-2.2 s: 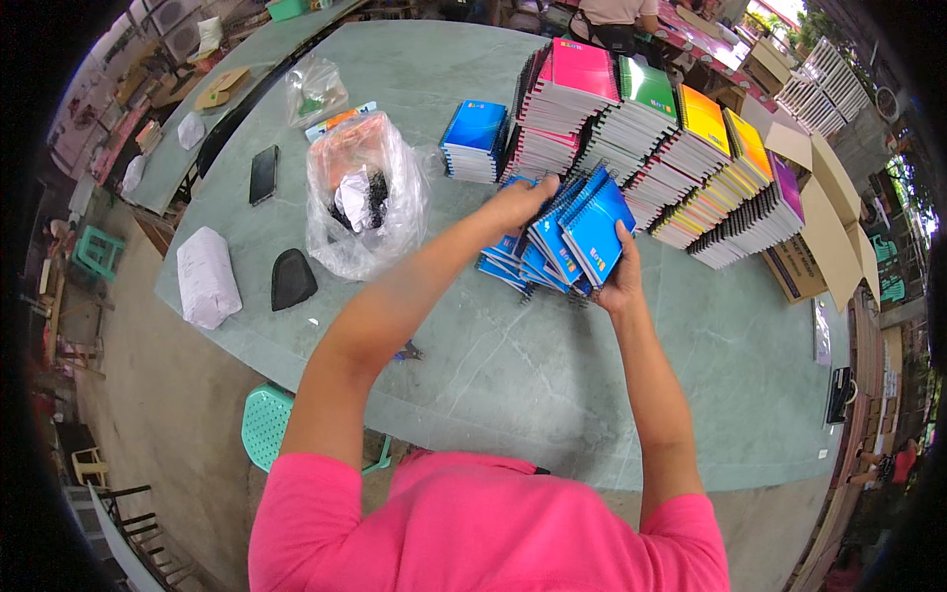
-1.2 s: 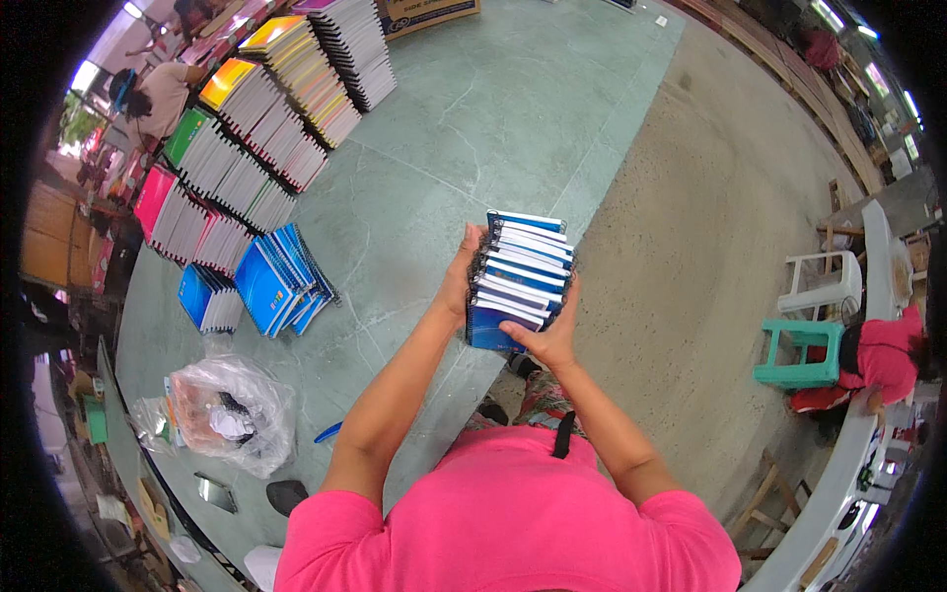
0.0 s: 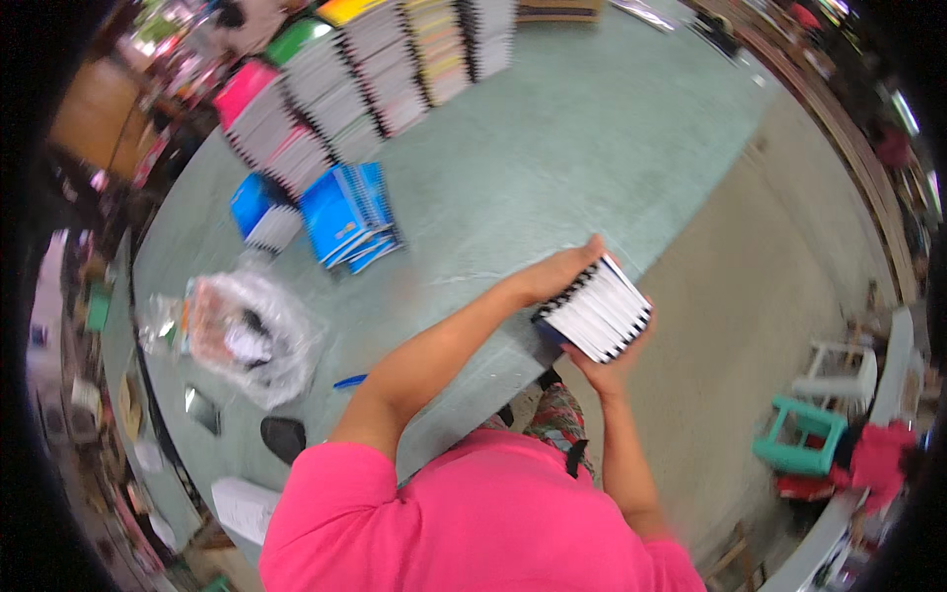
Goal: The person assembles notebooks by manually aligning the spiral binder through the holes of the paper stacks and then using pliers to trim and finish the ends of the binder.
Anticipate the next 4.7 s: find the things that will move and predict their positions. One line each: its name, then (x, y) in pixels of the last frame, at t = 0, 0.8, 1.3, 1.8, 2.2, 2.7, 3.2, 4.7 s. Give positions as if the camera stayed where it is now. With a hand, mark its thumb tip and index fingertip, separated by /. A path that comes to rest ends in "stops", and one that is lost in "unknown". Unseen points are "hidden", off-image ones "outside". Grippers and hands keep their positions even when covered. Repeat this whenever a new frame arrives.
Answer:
stack of blue spiral notebooks: (595, 311) (592, 308) (592, 304) (587, 302) (564, 239) (439, 276) (417, 298) (332, 288)
single blue spiral notebook: hidden (407, 165) (328, 211) stops
blue-handled pliers: (351, 382) (351, 382) (351, 382) (351, 382) (351, 382) (374, 421) (293, 377) (175, 347)
plastic-bag-lined box of wire scraps: (252, 334) (252, 334) (252, 334) (252, 334) (252, 334) (252, 334) (252, 334) (266, 368)
left hand: (600, 246)/(609, 266) (390, 182)/(375, 169) (587, 228)/(601, 267) (572, 231)/(600, 265) (505, 289)/(504, 275) (404, 421)/(382, 390) (325, 358)/(319, 348) (218, 337)/(209, 318)
right hand: (562, 349)/(644, 301) (564, 351)/(639, 294) (558, 361)/(648, 284) (563, 351)/(633, 279) (597, 230)/(547, 225) (426, 273)/(384, 306) (408, 287)/(366, 311) (329, 275)/(307, 306)

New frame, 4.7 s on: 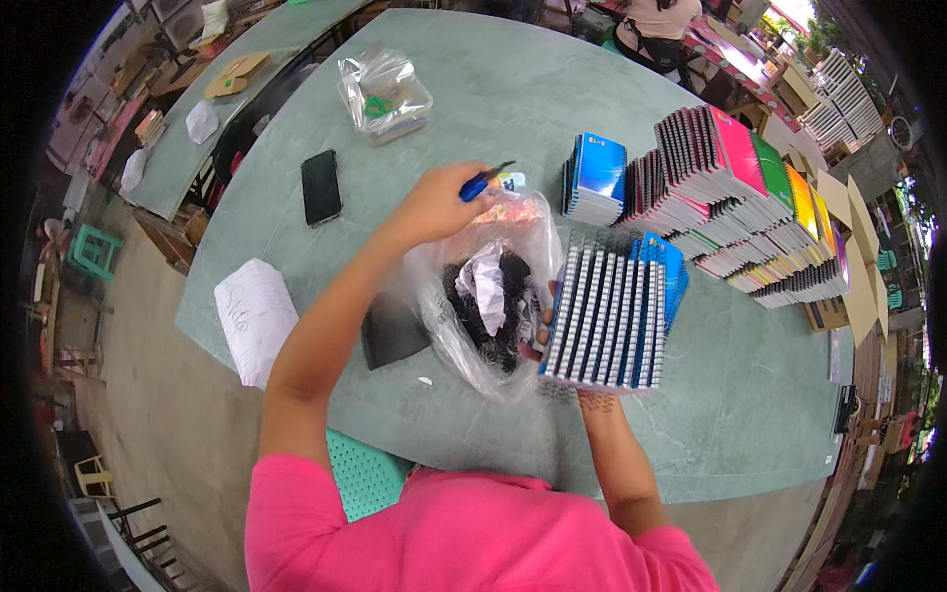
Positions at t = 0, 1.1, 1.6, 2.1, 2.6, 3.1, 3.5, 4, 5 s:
stack of blue spiral notebooks: (604, 318) (583, 368) (566, 364) (564, 369) (560, 369) (555, 369) (552, 370) (549, 372) (545, 372)
blue-handled pliers: (481, 182) (495, 300) (479, 292) (484, 304) (487, 310) (491, 309) (479, 298) (484, 311) (492, 312)
left hand: (486, 211)/(492, 183) (471, 300)/(496, 274) (458, 292)/(478, 270) (461, 296)/(473, 282) (466, 300)/(478, 287) (477, 293)/(493, 279) (463, 290)/(477, 275) (465, 300)/(478, 288) (484, 292)/(498, 278)
right hand: (616, 312)/(563, 293) (635, 348)/(590, 327) (625, 347)/(579, 328) (623, 349)/(574, 332) (618, 347)/(568, 336) (612, 347)/(565, 337) (605, 350)/(561, 339) (601, 350)/(557, 340) (598, 347)/(552, 337)

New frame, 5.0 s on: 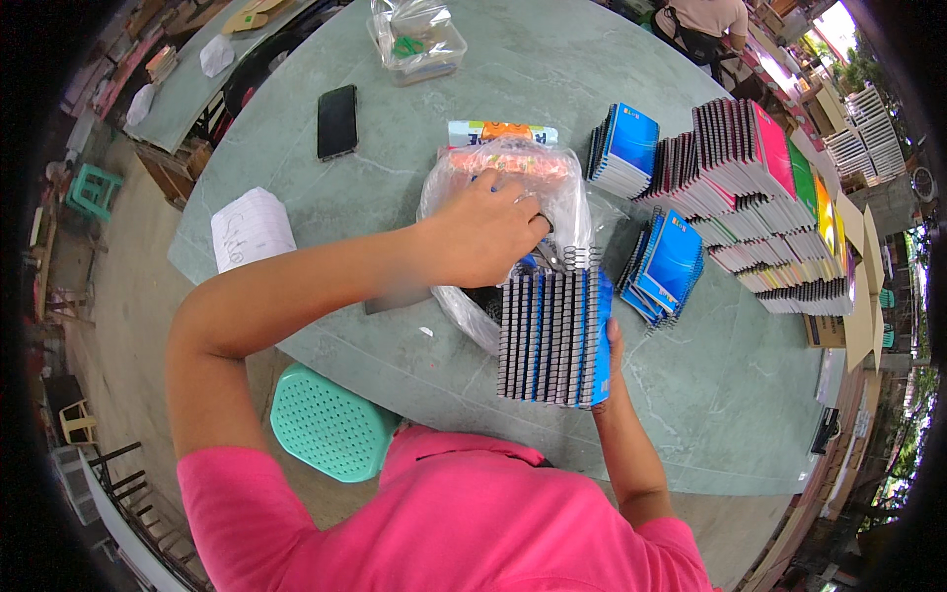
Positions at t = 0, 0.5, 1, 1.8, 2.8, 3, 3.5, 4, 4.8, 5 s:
stack of blue spiral notebooks: (555, 336) (547, 337) (550, 339) (541, 343) (551, 369) (560, 375) (580, 367) (576, 369) stops
blue-handled pliers: (530, 258) (516, 259) (525, 265) (512, 262) (490, 307) (439, 350) (467, 358) (485, 361) (481, 352) (492, 355)
left hand: (507, 243)/(524, 230) (484, 249)/(498, 237) (490, 256)/(506, 247) (489, 275)/(487, 256) (517, 331)/(484, 315) (460, 353)/(447, 337) (476, 350)/(486, 354) (502, 339)/(513, 364) (506, 322)/(498, 349) (512, 327)/(513, 357)
right hand: (615, 318)/(565, 301) (601, 319)/(557, 309) (601, 324)/(554, 313) (590, 326)/(546, 318) (582, 341)/(532, 323) (566, 351)/(517, 337) (616, 350)/(586, 320) (628, 348)/(592, 317) (638, 349)/(590, 317) (632, 352)/(584, 322)

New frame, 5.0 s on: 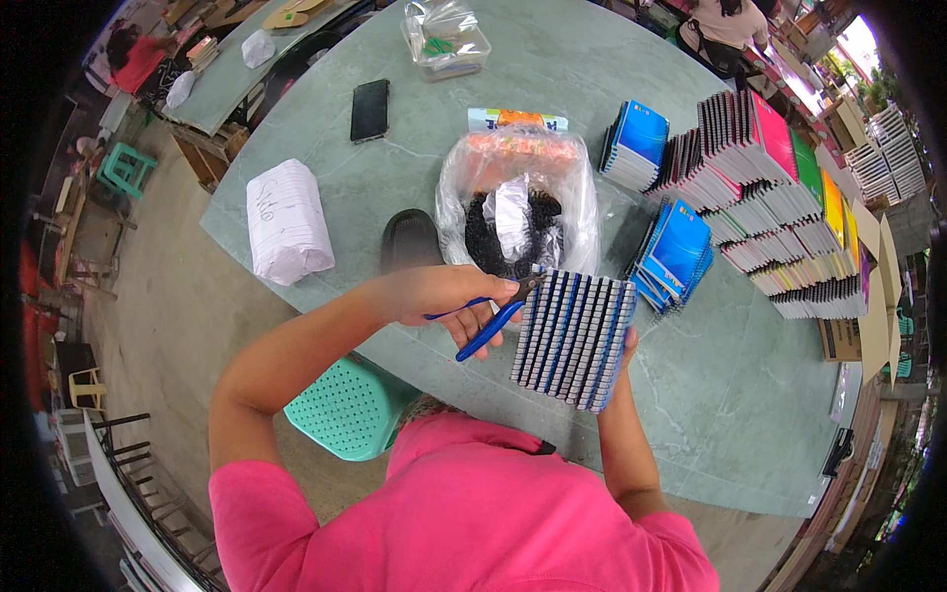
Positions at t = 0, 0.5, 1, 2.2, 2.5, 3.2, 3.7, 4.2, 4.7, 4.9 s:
stack of blue spiral notebooks: (574, 339) (572, 341) (573, 339) (562, 333) (559, 339) (554, 339) stops
blue-handled pliers: (493, 315) (486, 311) (508, 286) (505, 279) (490, 324) (498, 324) (493, 319) (499, 326) (507, 293) (497, 332)
left hand: (512, 286)/(514, 322) (507, 283)/(503, 315) (508, 300)/(489, 279) (509, 300)/(482, 284) (515, 293)/(501, 336) (528, 292)/(508, 338) (520, 296)/(496, 320) (526, 290)/(509, 340) (514, 308)/(485, 302) (526, 300)/(505, 347)
right hand: (634, 330)/(589, 301) (632, 333)/(586, 300) (634, 332)/(585, 299) (615, 326)/(569, 299) (607, 334)/(560, 308) stops

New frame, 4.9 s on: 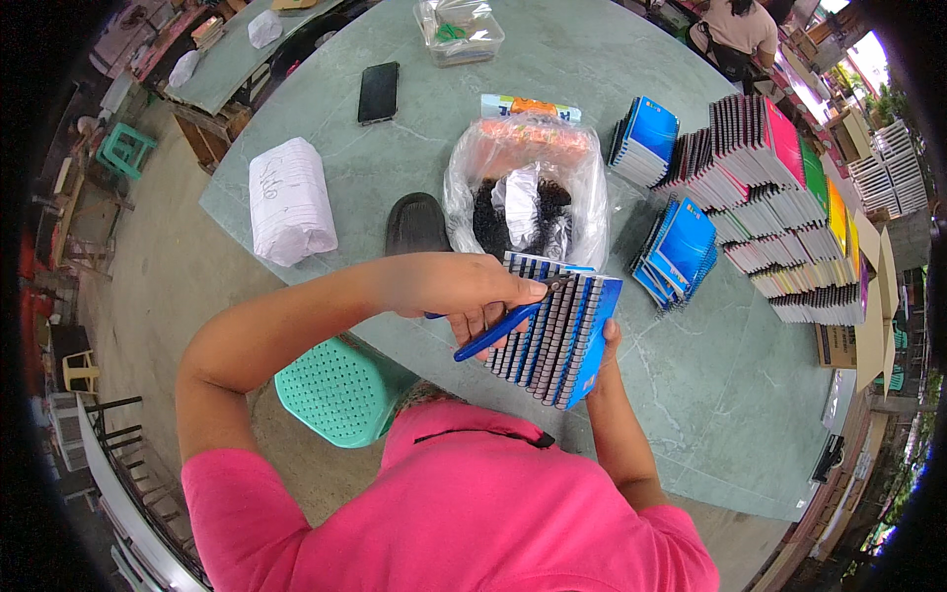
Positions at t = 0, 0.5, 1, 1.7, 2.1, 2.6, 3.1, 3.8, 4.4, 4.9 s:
stack of blue spiral notebooks: (553, 330) (553, 326) (548, 335) (543, 323) (549, 327) (548, 336) (585, 376) (635, 410) (661, 397) (625, 387)
blue-handled pliers: (506, 320) (486, 312) (531, 294) (508, 272) (495, 319) (497, 330) (466, 322) (440, 321) stops
left hand: (539, 288)/(514, 336) (529, 290)/(495, 313) (531, 295)/(506, 309) (517, 290)/(489, 275) (528, 279)/(514, 336) (524, 289)/(516, 346) (469, 346)/(464, 320) (628, 426)/(691, 406) (645, 414)/(688, 354) (669, 337)/(665, 365)
right hand: (609, 323)/(562, 295) (611, 319)/(563, 291) (604, 326)/(553, 297) (591, 315)/(545, 292) (589, 320)/(544, 296) (594, 328)/(544, 300) (636, 374)/(596, 339) (626, 408)/(669, 357) (662, 435)/(656, 401) (582, 394)/(670, 397)

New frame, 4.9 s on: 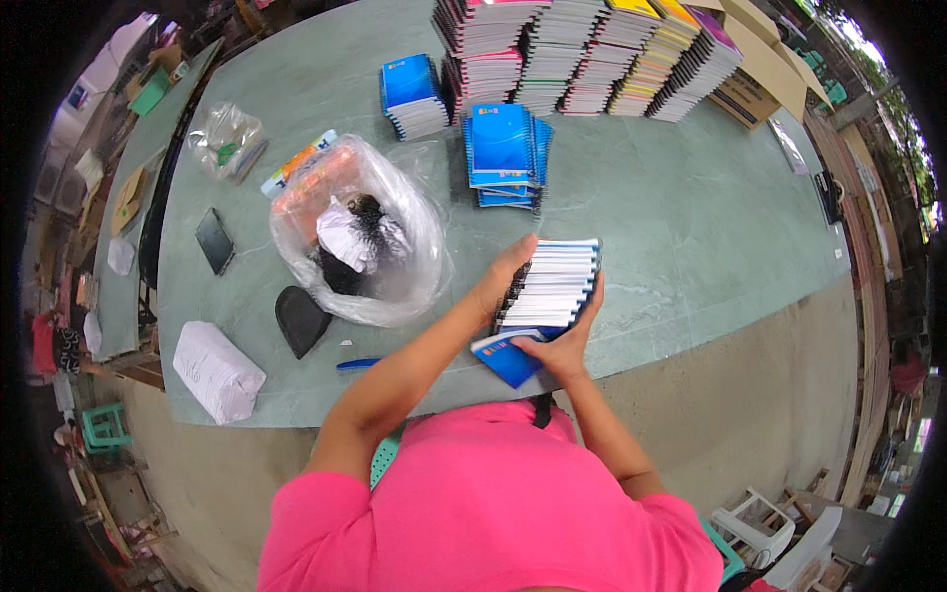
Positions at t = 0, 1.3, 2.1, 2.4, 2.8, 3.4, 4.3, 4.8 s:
stack of blue spiral notebooks: (543, 303) (560, 300) (513, 271) (485, 259) (460, 269) (452, 284) (450, 282) (444, 282)
blue-handled pliers: (358, 364) (358, 364) (358, 364) (386, 373) (306, 296) (306, 278) (322, 275) (315, 265)
left hand: (536, 232)/(565, 254) (545, 237)/(579, 260) (379, 397)/(372, 354) (385, 394)/(396, 359) (321, 314)/(315, 289) (314, 285)/(316, 257) (319, 284)/(327, 267) (313, 276)/(322, 251)
right hand: (513, 338)/(601, 274) (535, 334)/(573, 291) (536, 254)/(492, 253) (515, 231)/(466, 235) (498, 225)/(455, 232) (487, 236)/(447, 246) (482, 236)/(445, 245) (475, 238)/(441, 244)

